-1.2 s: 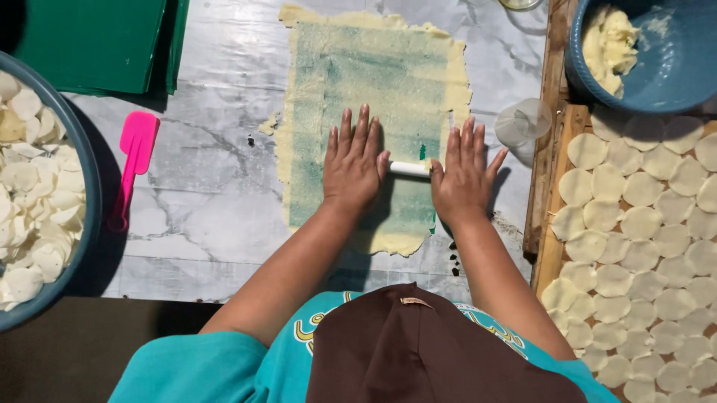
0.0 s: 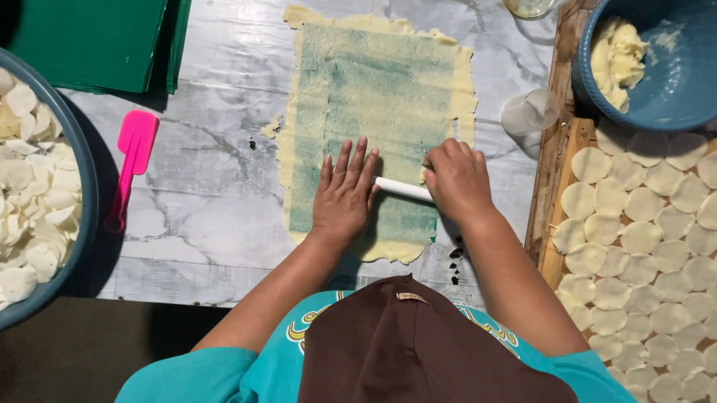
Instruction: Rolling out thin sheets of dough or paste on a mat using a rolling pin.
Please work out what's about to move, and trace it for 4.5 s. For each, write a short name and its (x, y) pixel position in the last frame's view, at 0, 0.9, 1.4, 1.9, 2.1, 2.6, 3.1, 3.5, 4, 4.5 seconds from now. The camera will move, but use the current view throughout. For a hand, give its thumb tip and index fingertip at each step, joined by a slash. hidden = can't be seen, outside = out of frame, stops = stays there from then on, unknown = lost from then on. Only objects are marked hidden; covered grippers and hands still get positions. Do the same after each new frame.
white rolling pin: (406, 189) (409, 191) (420, 193) stops
small scrap of dough: (425, 171) (465, 172) (489, 172) (499, 188) (501, 197) (521, 200) (538, 209) hidden hidden hidden
right hand: (425, 176)/(430, 164) (455, 163)/(463, 148) (492, 196)/(490, 180) (510, 190)/(504, 191) (507, 202)/(525, 183) (517, 203)/(555, 183) (530, 209)/(535, 196) (566, 217)/(570, 201) (480, 137)/(477, 129) (471, 127)/(477, 116)

